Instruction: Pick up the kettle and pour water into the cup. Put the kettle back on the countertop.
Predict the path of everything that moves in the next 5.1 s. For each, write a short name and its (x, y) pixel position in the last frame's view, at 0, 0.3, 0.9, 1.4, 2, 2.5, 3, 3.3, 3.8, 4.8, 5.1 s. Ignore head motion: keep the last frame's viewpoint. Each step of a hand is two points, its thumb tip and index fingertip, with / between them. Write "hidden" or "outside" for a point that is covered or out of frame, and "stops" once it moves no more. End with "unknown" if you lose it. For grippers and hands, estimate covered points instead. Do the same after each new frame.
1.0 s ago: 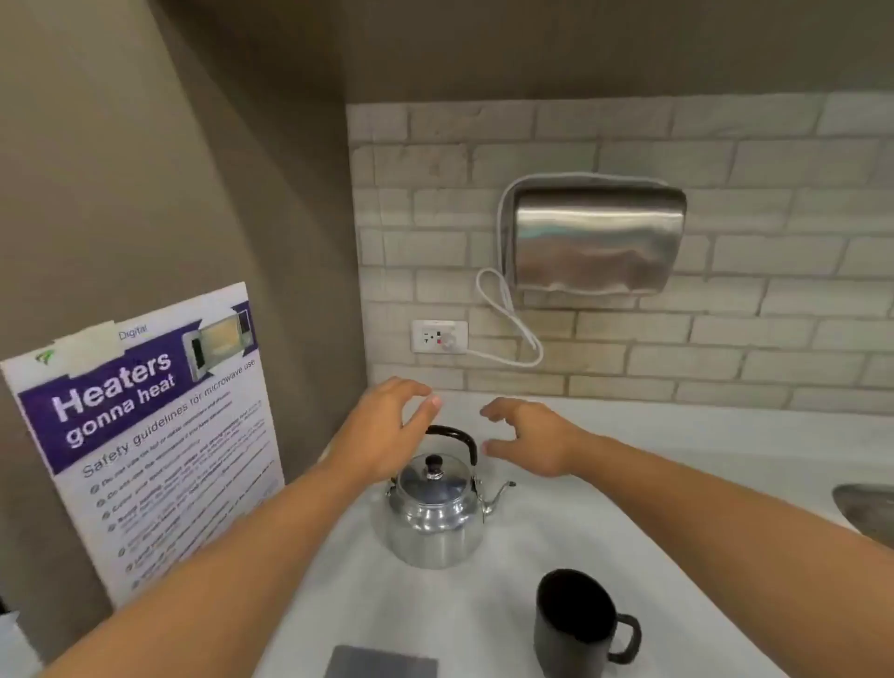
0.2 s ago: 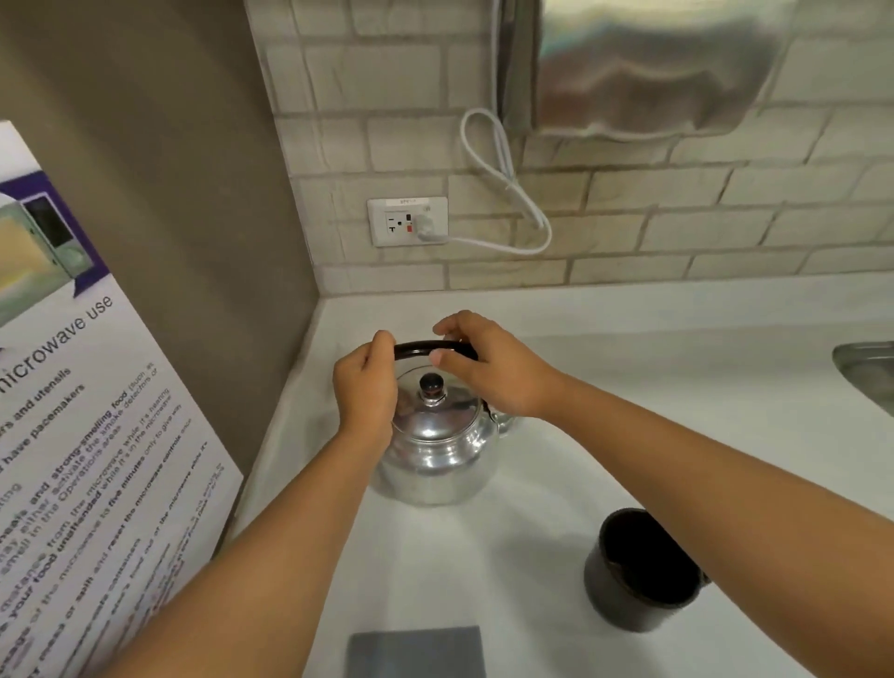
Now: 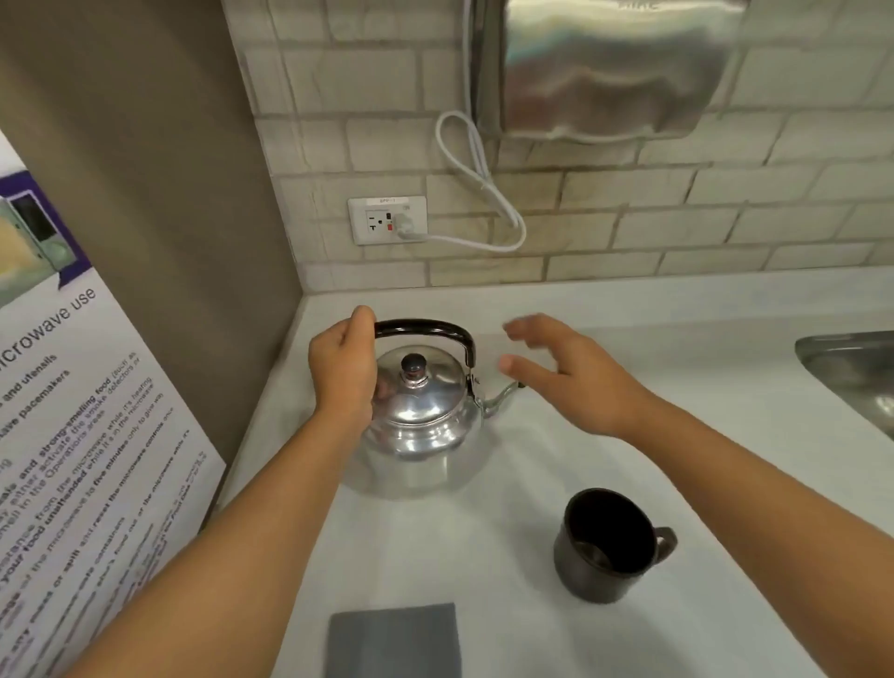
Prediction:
silver kettle with black handle: (418, 410) (443, 455) (482, 531) (487, 518) (484, 498) (473, 505) (476, 504) (450, 469) (408, 431) (412, 443) (413, 440)
left hand: (367, 321)/(359, 349) (388, 324)/(370, 362) (493, 367)/(473, 427) (525, 351)/(509, 402) (537, 330)/(504, 378) (506, 345)/(486, 393) (438, 346)/(408, 392) (388, 330)/(365, 366) (356, 335)/(346, 372) (362, 355)/(368, 357) (365, 358)/(367, 364)
right hand: (501, 355)/(499, 331) (671, 472)/(665, 511) (658, 517)/(667, 558) (657, 517)/(665, 553) (657, 518)/(666, 555) (657, 519)/(672, 556) (653, 513)/(656, 558) (621, 386)/(597, 402) (435, 349)/(433, 347) (446, 353)/(436, 351) (448, 358)/(438, 359)

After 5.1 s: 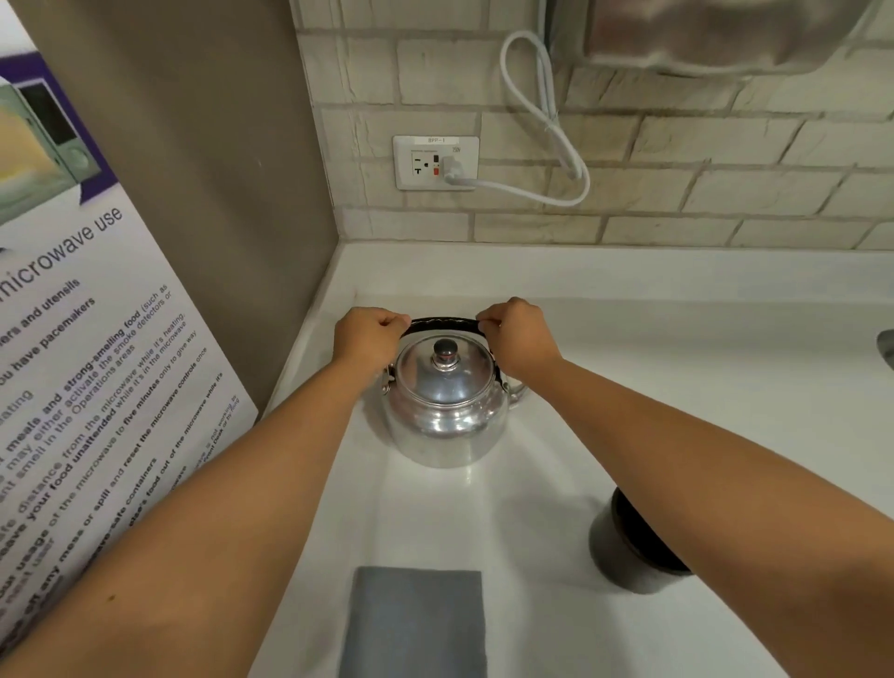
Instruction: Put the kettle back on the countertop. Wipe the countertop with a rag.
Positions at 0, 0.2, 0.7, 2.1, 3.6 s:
gray folded rag: (415, 628) (415, 628) (409, 649) outside outside
left hand: (403, 313)/(403, 320) (401, 315)/(396, 319) (459, 630)/(425, 557) (800, 651)/(780, 589) (551, 604)/(520, 535)
right hand: (491, 320)/(479, 320) (493, 322)/(490, 297) (786, 581)/(782, 508) outside/(810, 620) outside/(829, 647)

